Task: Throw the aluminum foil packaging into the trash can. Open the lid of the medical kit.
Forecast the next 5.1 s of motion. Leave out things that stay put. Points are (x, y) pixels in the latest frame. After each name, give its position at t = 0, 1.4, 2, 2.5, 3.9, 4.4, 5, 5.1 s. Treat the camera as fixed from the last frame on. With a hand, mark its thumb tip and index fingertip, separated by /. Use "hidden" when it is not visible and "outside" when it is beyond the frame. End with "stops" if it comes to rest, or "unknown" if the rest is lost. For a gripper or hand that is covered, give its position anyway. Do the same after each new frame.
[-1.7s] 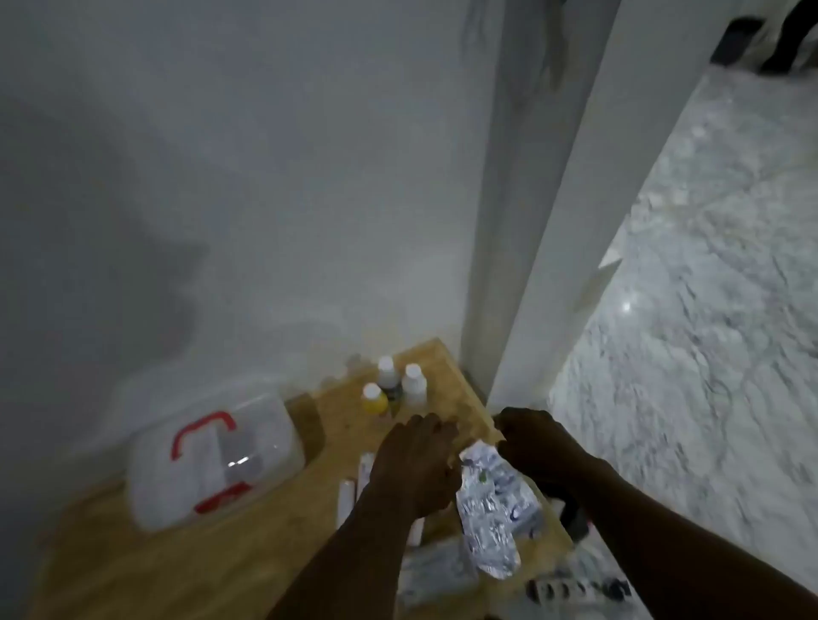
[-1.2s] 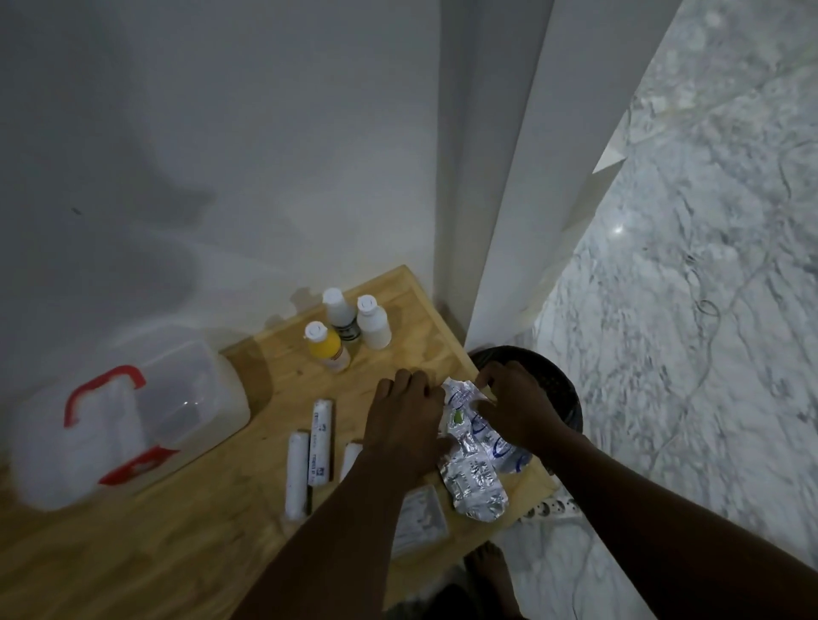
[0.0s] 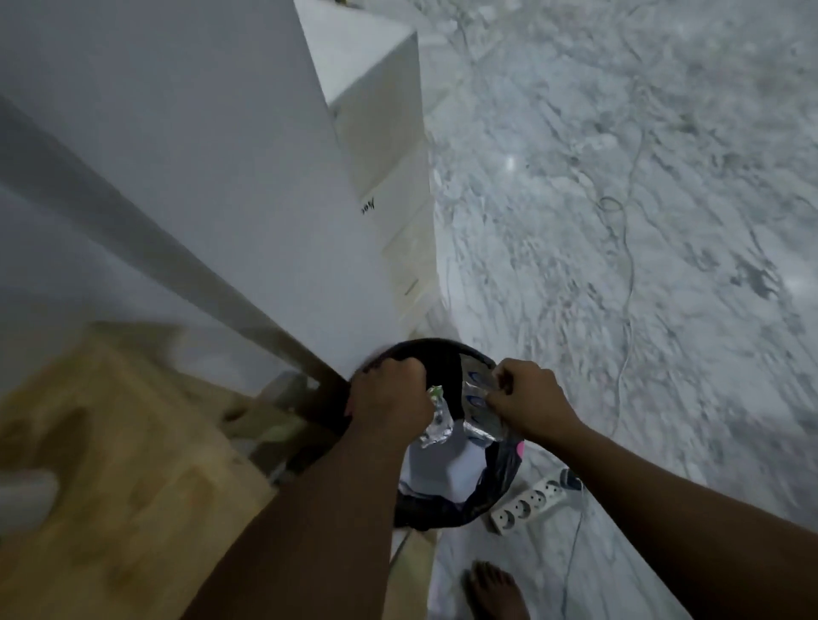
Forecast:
left hand: (422, 393)/(417, 393) (94, 484)/(89, 416) unknown
right hand: (492, 396)/(495, 395) (164, 385)/(167, 364) unknown

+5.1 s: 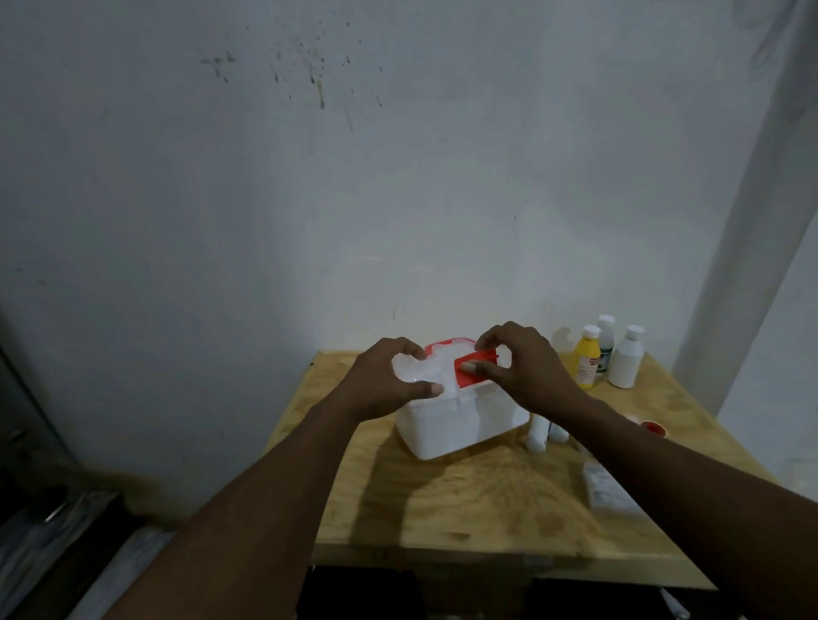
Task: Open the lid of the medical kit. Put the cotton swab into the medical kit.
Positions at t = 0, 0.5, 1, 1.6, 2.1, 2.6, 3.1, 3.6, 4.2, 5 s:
plastic medical kit with red latch: (460, 403) (468, 423) (467, 435) (464, 440) (459, 419) (458, 417) (456, 417) (456, 426) stops
clear pack of cotton swabs: (610, 490) (610, 490) (610, 490) (610, 490) (610, 490) (629, 489) (613, 433) (498, 415) (481, 426) hidden
left hand: (441, 383)/(423, 353) (417, 312)/(404, 311) (400, 295)/(401, 312) (407, 352)/(401, 368) (395, 392)/(392, 404) (382, 407)/(379, 412) (382, 395)/(381, 414) (378, 411)/(379, 418) (382, 409)/(385, 419) (384, 405)/(385, 414)
right hand: (463, 364)/(478, 350) (459, 284)/(476, 287) (469, 258)/(484, 275) (487, 340)/(507, 353) (584, 450)/(592, 447) (605, 511)/(615, 465) (567, 430)/(597, 414) (460, 398)/(484, 382) (467, 408)/(482, 403) (453, 342)/(447, 389)

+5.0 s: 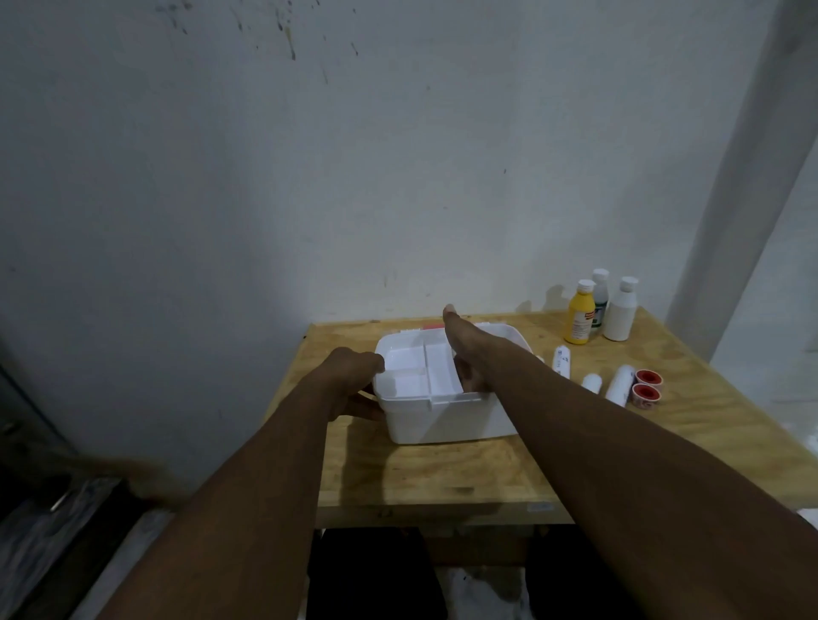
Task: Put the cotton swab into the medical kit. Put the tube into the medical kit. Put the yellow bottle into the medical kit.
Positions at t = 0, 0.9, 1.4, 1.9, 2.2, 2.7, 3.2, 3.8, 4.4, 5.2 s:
plastic medical kit with red latch: (447, 389) (460, 383) (461, 383) (457, 394) (458, 400) (454, 380) (455, 379) (458, 389) (468, 366) (468, 366)
white tube with blue print: (561, 362) (561, 362) (561, 362) (561, 362) (561, 362) (557, 383) (556, 317) (445, 356) (456, 346) (456, 346)
yellow bottle with white cap: (580, 313) (580, 313) (580, 313) (580, 313) (580, 313) (580, 313) (580, 313) (580, 313) (578, 321) (499, 263)
left hand: (380, 369)/(382, 379) (386, 356)/(386, 377) (387, 356)/(389, 378) (384, 364)/(398, 381) (388, 373)/(393, 382) (371, 360)/(381, 376) (372, 358)/(382, 375) (376, 355)/(384, 374) (389, 339)/(398, 359) (391, 336)/(398, 358)
right hand: (447, 302)/(444, 351) (581, 384)/(594, 370) (572, 346)/(588, 335) (413, 379)/(408, 364) (409, 380)/(404, 370) (544, 354)/(552, 354) (546, 336)/(556, 327) (441, 364)/(446, 357) (580, 305)/(594, 279) (509, 232)/(516, 227)

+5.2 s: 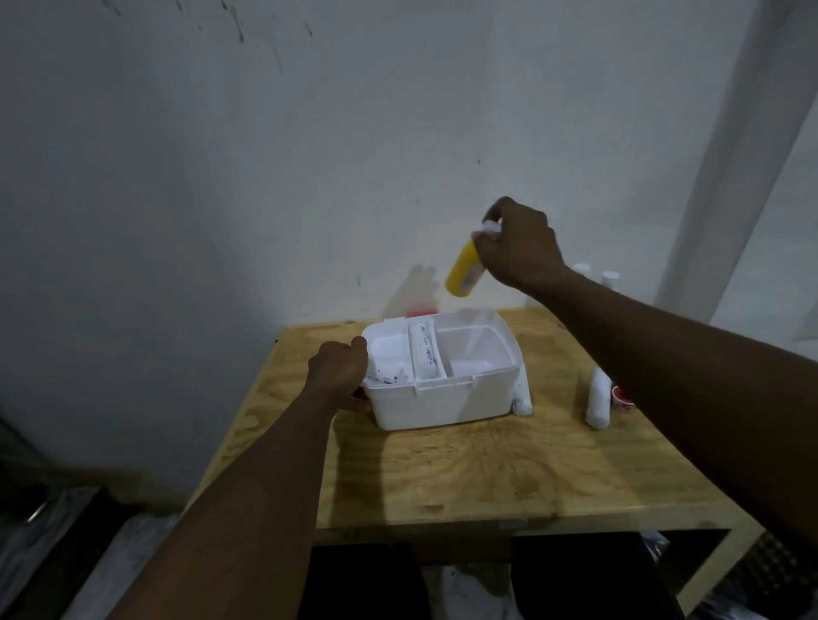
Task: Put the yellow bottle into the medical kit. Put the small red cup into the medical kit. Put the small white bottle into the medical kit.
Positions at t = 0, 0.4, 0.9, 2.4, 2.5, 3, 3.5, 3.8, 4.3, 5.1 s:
yellow bottle with white cap: (469, 263) (452, 341) (445, 348) stops
small red and white cup: (622, 399) hidden hidden (634, 394) (637, 393) (449, 299) (374, 337) (378, 346) stops
small red and white cup: hidden hidden hidden (641, 384) (641, 379) (512, 274) (392, 330) (394, 342) stops
left hand: (358, 343)/(366, 367) (359, 342)/(367, 367) (357, 339)/(366, 364) (641, 397)/(623, 384) (646, 394)/(630, 381) (456, 294)/(448, 295) (387, 335)/(377, 332) (384, 347)/(377, 341) (386, 338)/(382, 334) (494, 326)/(493, 314)
right hand: (479, 230)/(487, 224) (452, 310)/(451, 301) (447, 322)/(437, 305) (639, 386)/(632, 378) (639, 382)/(638, 376) (503, 278)/(515, 280) (385, 329)/(392, 322) (388, 336)/(389, 331) (440, 309)/(435, 297) (566, 318)/(568, 324)

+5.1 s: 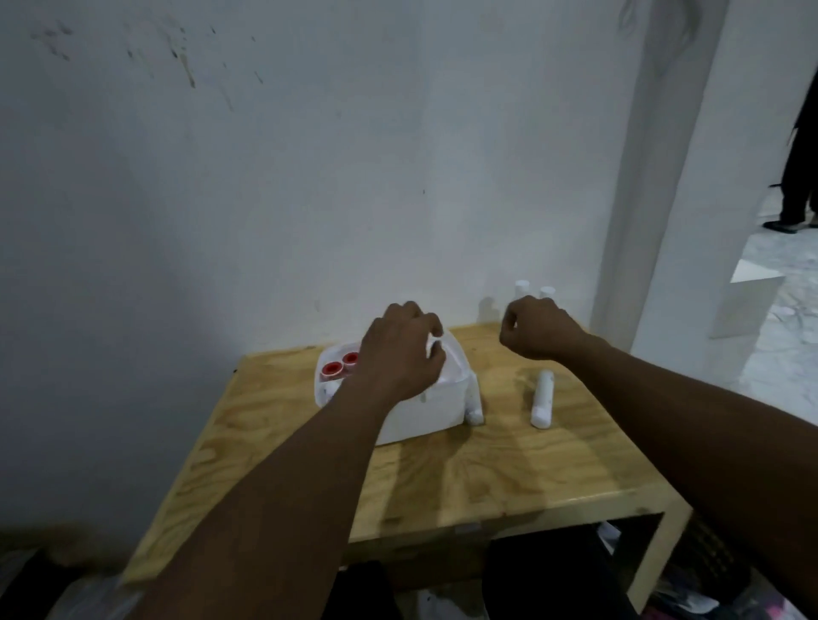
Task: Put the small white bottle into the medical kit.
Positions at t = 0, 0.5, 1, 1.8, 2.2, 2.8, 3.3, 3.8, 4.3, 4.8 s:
long white wrapped roll: (474, 401) hidden hidden (519, 422) (528, 414) (522, 377) (524, 322) (410, 314) (404, 365) (397, 388)
long white wrapped roll: (543, 399) (545, 396) (559, 396) (575, 401) (580, 394) (569, 369) (573, 323) (457, 291) (430, 361) (421, 379)
left hand: (441, 341)/(440, 330) (496, 395)/(492, 392) (500, 389)/(505, 373) (512, 381)/(507, 367) (526, 383)/(516, 370) (535, 368)/(523, 345) (530, 319)/(521, 293) (417, 304)/(407, 284) (413, 384)/(411, 358) (412, 385)/(408, 367)
right hand: (507, 331)/(510, 336) (540, 389)/(551, 372) (547, 387)/(551, 368) (560, 383)/(563, 372) (562, 373)/(568, 373) (555, 368)/(558, 346) (564, 320)/(567, 303) (455, 286)/(450, 271) (431, 372)/(422, 352) (422, 374)/(426, 369)

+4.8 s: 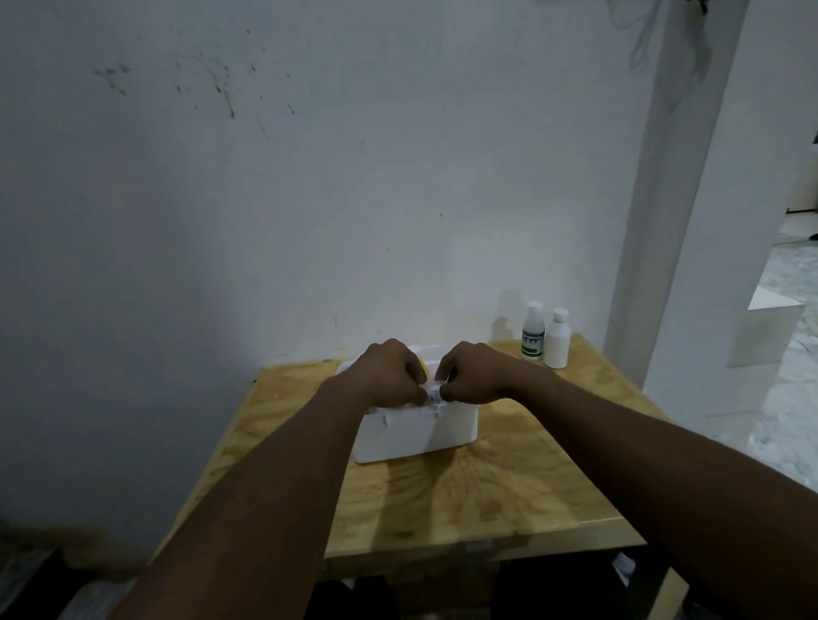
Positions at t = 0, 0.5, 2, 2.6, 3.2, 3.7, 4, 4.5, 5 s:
left hand: (427, 400)/(423, 382) (427, 401)/(424, 382) (412, 389)/(425, 384) (411, 383)/(427, 382) (422, 377)/(428, 379) (422, 373)/(431, 373) (427, 367)/(433, 368) (438, 356)/(444, 356) (451, 349)/(457, 350)
right hand: (437, 390)/(440, 385) (437, 390)/(439, 386) (445, 383)/(442, 390) (446, 381)/(438, 388) (443, 376)/(442, 387) (448, 368)/(442, 376) (451, 366)/(445, 373) (463, 354)/(455, 360) (476, 345)/(469, 352)

